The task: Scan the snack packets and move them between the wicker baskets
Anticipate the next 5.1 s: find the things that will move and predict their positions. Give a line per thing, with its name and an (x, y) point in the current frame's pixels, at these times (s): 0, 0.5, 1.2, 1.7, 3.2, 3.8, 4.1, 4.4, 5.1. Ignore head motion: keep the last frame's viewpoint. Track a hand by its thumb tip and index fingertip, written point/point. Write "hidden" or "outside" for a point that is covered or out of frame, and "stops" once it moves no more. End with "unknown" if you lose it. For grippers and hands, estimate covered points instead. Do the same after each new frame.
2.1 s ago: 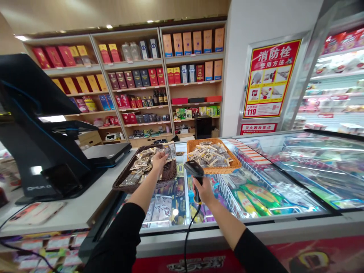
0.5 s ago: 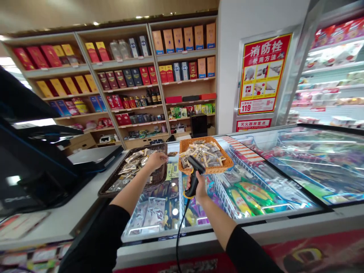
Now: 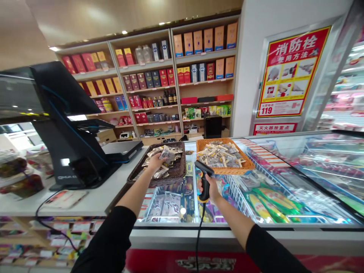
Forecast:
black and yellow barcode scanner: (205, 177) (201, 179) (203, 179) (229, 172) (208, 174) (201, 175) stops
clear snack packet: (167, 154) (178, 158) (178, 159) (204, 156) hidden hidden hidden hidden hidden
left hand: (169, 159)/(168, 159) (174, 161)/(174, 157) (174, 162)/(176, 158) (202, 164)/(210, 163) (171, 155)/(171, 154) (175, 152)/(175, 150) stops
right hand: (206, 174)/(201, 176) (201, 180)/(198, 181) (203, 178)/(201, 180) (230, 170)/(226, 174) (205, 175)/(204, 179) (197, 179)/(199, 186) (196, 180)/(197, 184) (196, 179)/(198, 185) (197, 179)/(200, 189)

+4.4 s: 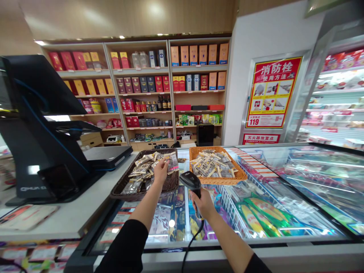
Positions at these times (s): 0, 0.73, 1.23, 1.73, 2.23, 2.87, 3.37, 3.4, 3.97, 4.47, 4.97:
clear snack packet: (171, 162) (170, 161) (171, 161) (170, 162) (172, 162) (177, 167) (172, 168) (172, 168) (169, 170) (167, 160) (166, 160)
left hand: (169, 162)/(168, 158) (167, 161)/(167, 157) (167, 161)/(167, 157) (168, 161)/(167, 157) (168, 161)/(169, 159) (179, 170)/(173, 161) (173, 171)/(169, 164) unknown
right hand: (189, 192)/(191, 198) (191, 191)/(194, 203) (192, 190)/(194, 200) (193, 191)/(194, 198) (193, 191)/(194, 200) (194, 190)/(193, 193) (195, 189)/(195, 192) (195, 189)/(195, 192) (195, 190)/(194, 193) (188, 185)/(190, 192) (186, 184)/(191, 194)

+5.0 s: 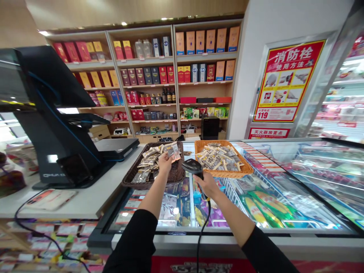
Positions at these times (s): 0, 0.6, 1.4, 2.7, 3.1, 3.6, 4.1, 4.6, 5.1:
black and yellow barcode scanner: (196, 173) (198, 174) (198, 174) (198, 173) (198, 173) (198, 174) (243, 170) (244, 173) (214, 169)
clear snack packet: (172, 152) (172, 153) (171, 153) (169, 155) (172, 155) (173, 154) (207, 151) hidden hidden
left hand: (175, 155)/(172, 151) (174, 156)/(172, 152) (174, 156)/(171, 153) (174, 157)/(173, 157) (175, 159)/(172, 157) (175, 159)/(172, 156) (204, 152)/(206, 146) (224, 165)/(231, 160) (167, 160)/(168, 155)
right hand: (192, 175)/(197, 185) (195, 175)/(196, 180) (195, 176)/(197, 184) (195, 175)/(195, 180) (195, 175)/(194, 179) (195, 175)/(195, 180) (240, 168)/(236, 170) (244, 168)/(240, 172) (213, 168)/(210, 169)

